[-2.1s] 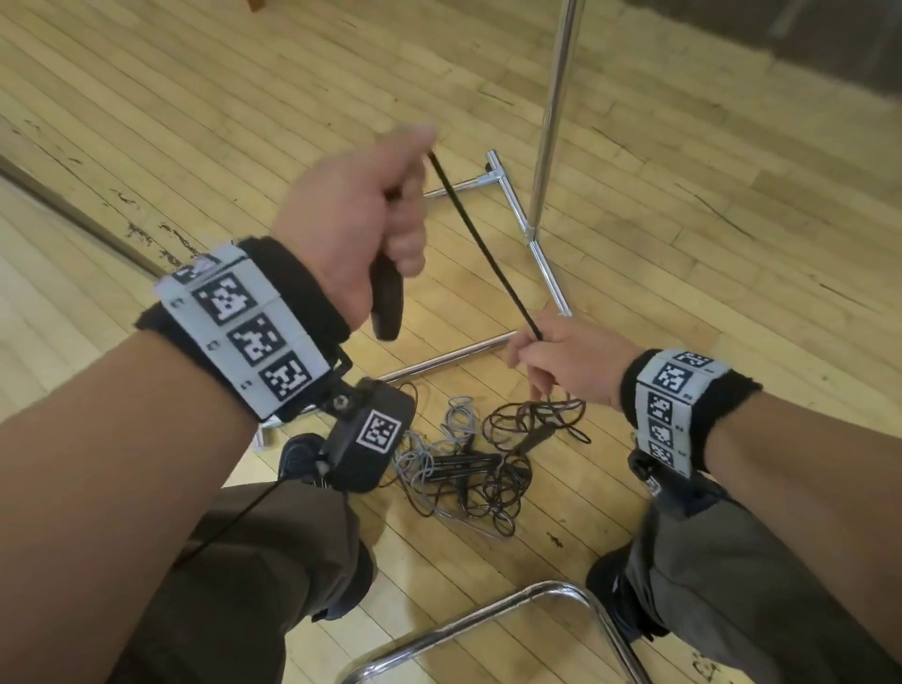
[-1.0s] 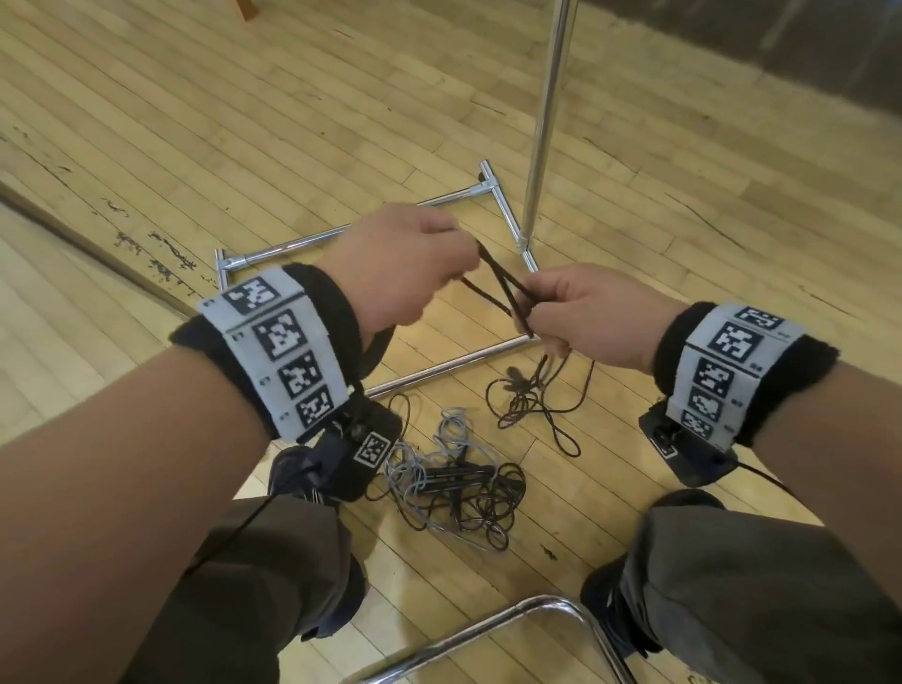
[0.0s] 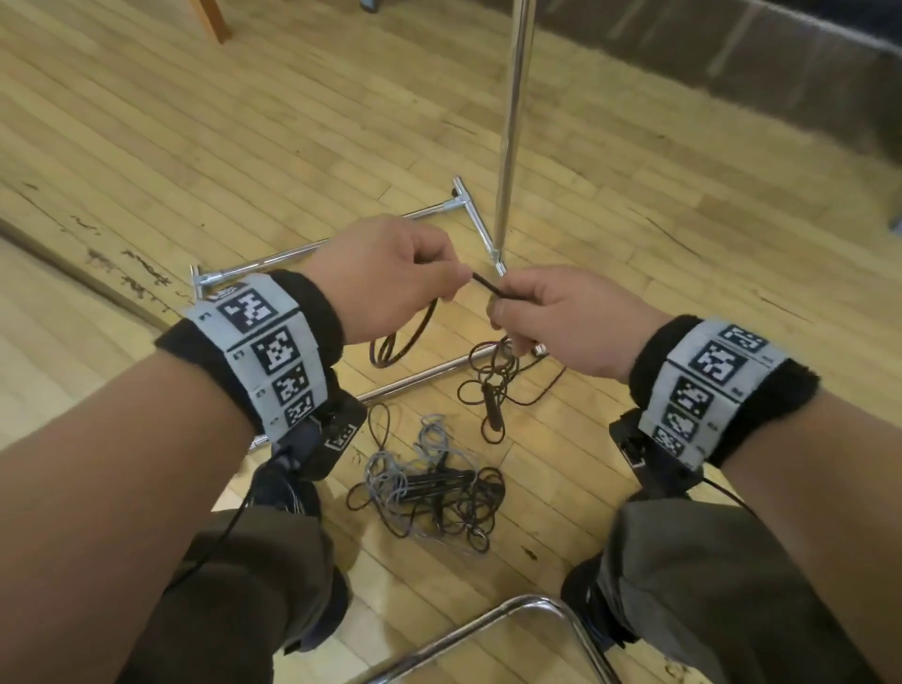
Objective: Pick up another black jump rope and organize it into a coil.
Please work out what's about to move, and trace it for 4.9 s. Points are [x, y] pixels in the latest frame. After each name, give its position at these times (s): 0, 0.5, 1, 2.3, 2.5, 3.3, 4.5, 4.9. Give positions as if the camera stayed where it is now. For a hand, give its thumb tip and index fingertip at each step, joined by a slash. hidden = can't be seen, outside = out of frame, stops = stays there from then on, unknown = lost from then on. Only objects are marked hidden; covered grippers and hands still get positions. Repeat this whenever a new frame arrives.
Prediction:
black jump rope: [486, 331] [430, 279] [470, 353] [435, 268] [408, 296] [399, 297] [394, 332] [402, 310]
left hand: [468, 261]/[447, 295] [267, 196]/[262, 183] [471, 306]/[452, 326] [355, 191]/[355, 219] [314, 203]/[311, 200] [275, 171]/[281, 195] [427, 261]/[437, 237] [386, 212]/[383, 243]
right hand: [490, 302]/[494, 327] [581, 369]/[593, 390] [479, 309]/[493, 339] [537, 352]/[548, 366] [551, 360]/[562, 375] [573, 346]/[589, 362] [491, 307]/[498, 328] [504, 297]/[505, 320]

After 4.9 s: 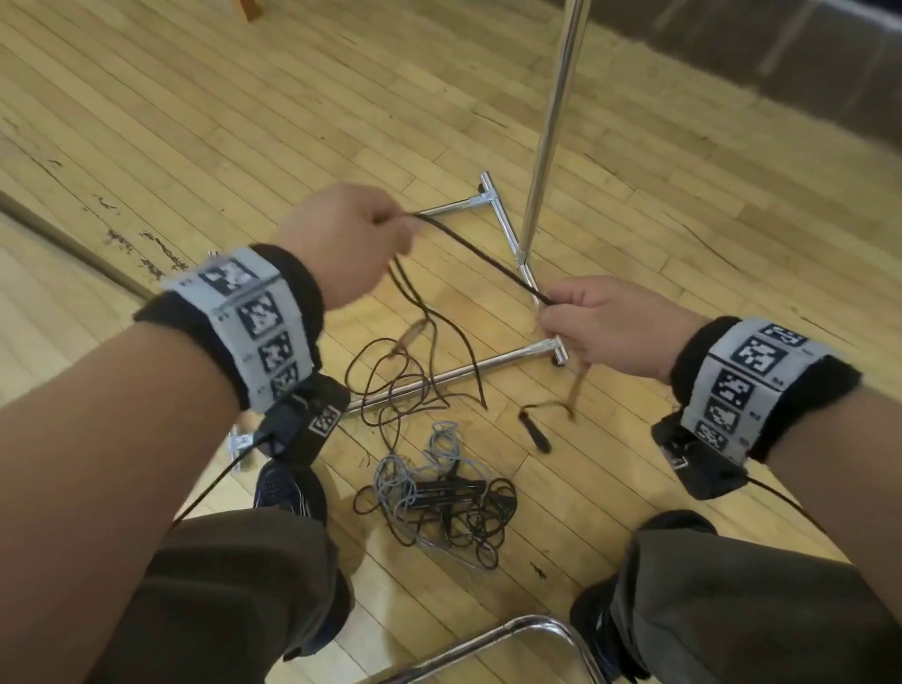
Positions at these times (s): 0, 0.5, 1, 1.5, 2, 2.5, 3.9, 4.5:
black jump rope: [427, 322] [432, 350] [423, 338] [410, 338] [457, 386] [454, 398] [442, 266] [482, 244]
left hand: [417, 215]/[411, 248] [483, 306]/[494, 272] [416, 224]/[408, 251] [390, 196]/[388, 224] [543, 356]/[528, 277] [522, 328]/[534, 321] [395, 130]/[407, 90] [418, 152]/[442, 146]
right hand: [538, 313]/[538, 338] [513, 326]/[524, 352] [550, 325]/[550, 342] [544, 340]/[541, 354] [530, 272]/[521, 291] [515, 277]/[522, 266] [490, 296]/[489, 320] [524, 212]/[502, 265]

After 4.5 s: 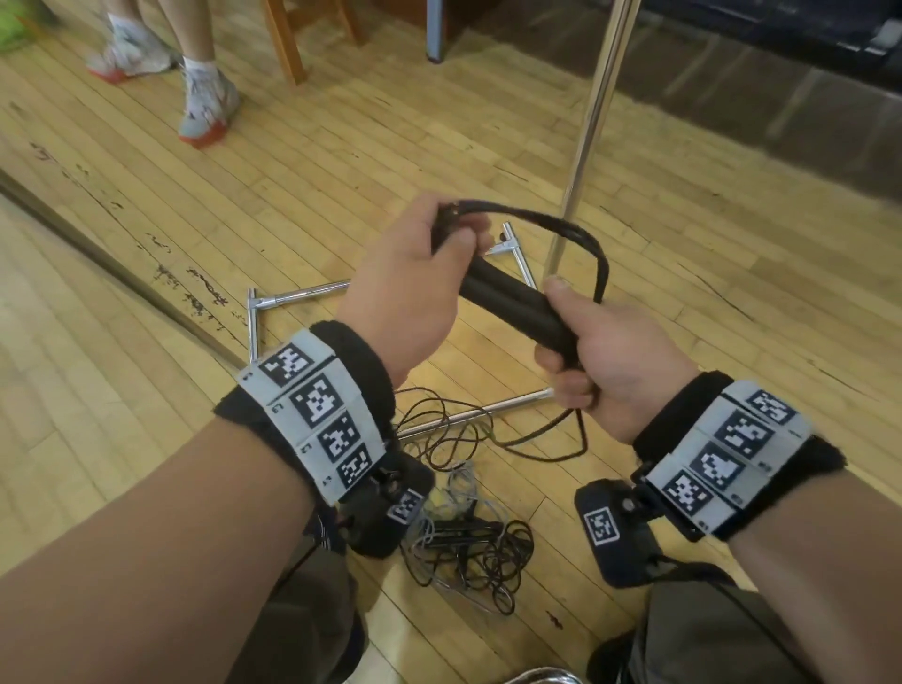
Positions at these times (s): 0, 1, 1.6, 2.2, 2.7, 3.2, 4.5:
black jump rope: [514, 307] [502, 397] [506, 399] [528, 367] [495, 374] [570, 443] [569, 427]
left hand: [463, 232]/[484, 229] [481, 419]/[486, 394] [484, 412]/[494, 382] [526, 393]/[530, 358] [473, 380]/[475, 348] [537, 465]/[565, 432] [537, 461]/[555, 431]
right hand: [552, 281]/[529, 323] [570, 370]/[575, 386] [555, 393]/[560, 410] [566, 337]/[559, 375] [550, 388]/[560, 411] [579, 387]/[591, 389] [560, 346]/[566, 352]

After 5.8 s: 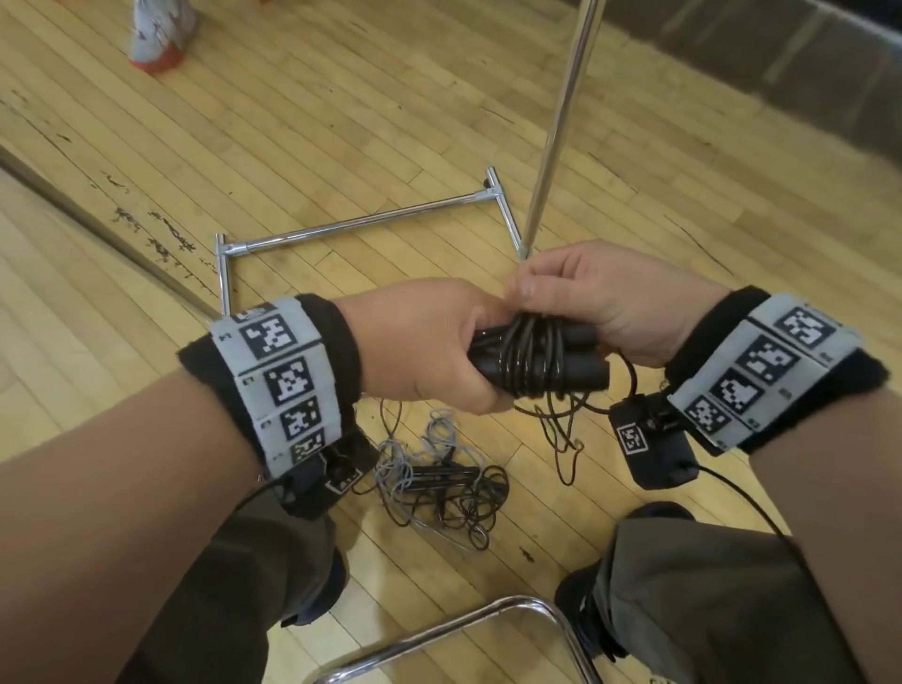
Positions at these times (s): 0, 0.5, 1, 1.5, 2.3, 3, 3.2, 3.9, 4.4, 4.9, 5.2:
black jump rope: [528, 357] [459, 266] [505, 372] [514, 280] [477, 299] [452, 229] [521, 333] [459, 289] [357, 158] [445, 272] [461, 268]
left hand: [513, 403]/[504, 379] [449, 303]/[445, 303] [469, 388]/[480, 370] [452, 275]/[440, 194] [471, 354]/[474, 317] [472, 206]/[459, 226] [536, 360]/[522, 359] [477, 301]/[467, 295] [368, 122]/[377, 166] [472, 257]/[463, 273] [486, 261]/[482, 270]
right hand: [495, 286]/[511, 320] [482, 328]/[470, 322] [507, 362]/[508, 331] [527, 273]/[518, 289] [481, 309]/[524, 367] [517, 322]/[519, 352] [520, 341]/[527, 361] [506, 333]/[507, 349] [560, 387]/[560, 395] [476, 314]/[461, 287] [496, 333]/[504, 366]

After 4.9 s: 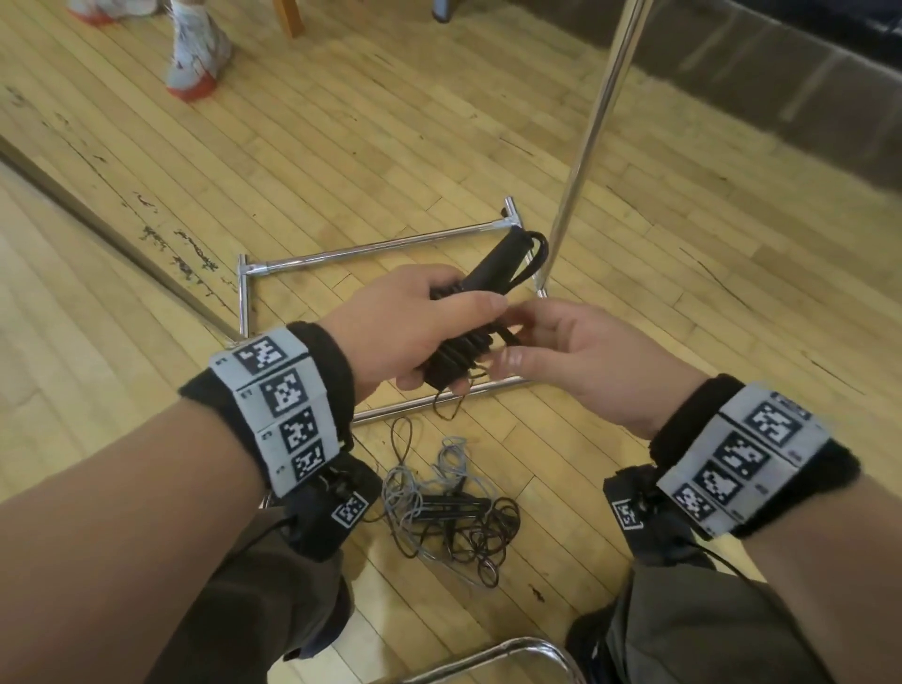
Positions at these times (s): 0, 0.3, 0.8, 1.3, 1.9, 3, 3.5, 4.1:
black jump rope: [472, 313] [488, 310] [493, 379] [492, 339] [491, 388] [473, 355] [477, 357] [470, 373]
left hand: [501, 301]/[489, 314] [516, 307]/[511, 314] [504, 401]/[504, 387] [539, 331]/[521, 333] [496, 412]/[505, 389] [493, 370]/[484, 359] [537, 344]/[519, 338] [501, 383]/[491, 384]
right hand: [502, 355]/[486, 327] [521, 375]/[528, 408] [512, 380]/[535, 394] [524, 383]/[530, 416] [511, 376]/[533, 392] [505, 351]/[534, 371] [535, 373]/[542, 405] [509, 351]/[521, 372]

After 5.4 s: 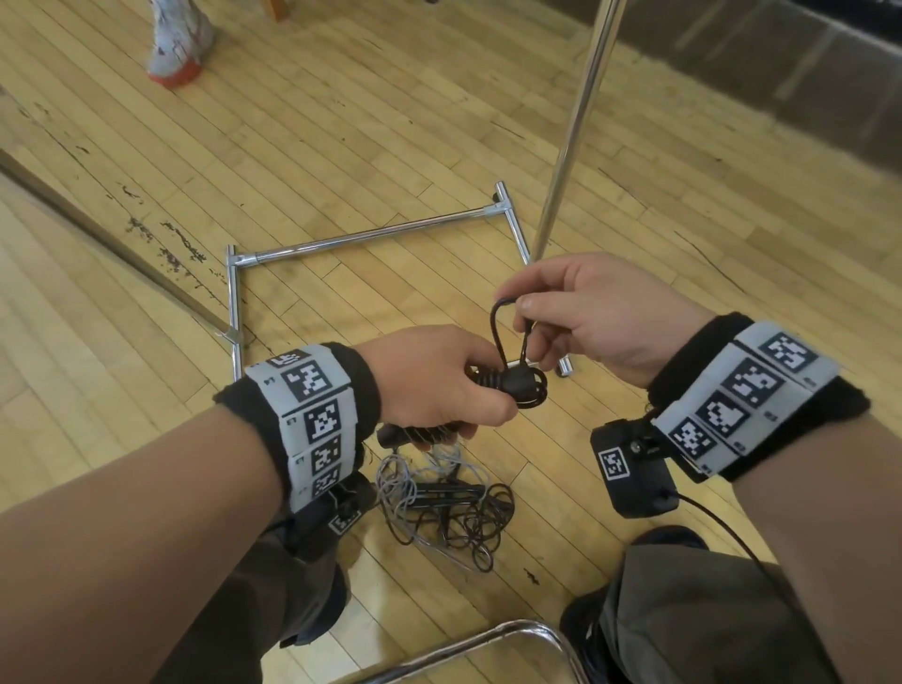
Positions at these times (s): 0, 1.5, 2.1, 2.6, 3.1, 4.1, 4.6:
black jump rope: [479, 384] [467, 326] [474, 334] [467, 328] [471, 335] [456, 359] [466, 352]
left hand: [512, 408]/[500, 403] [508, 278]/[504, 322] [512, 281]/[509, 301] [500, 269]/[506, 302] [511, 291]/[512, 299] [517, 331]/[494, 346] [527, 339]/[498, 344]
right hand: [525, 304]/[502, 303] [533, 256]/[513, 247] [541, 265]/[531, 249] [532, 286]/[514, 255] [519, 290]/[536, 248] [515, 282]/[505, 285] [568, 229]/[554, 241]

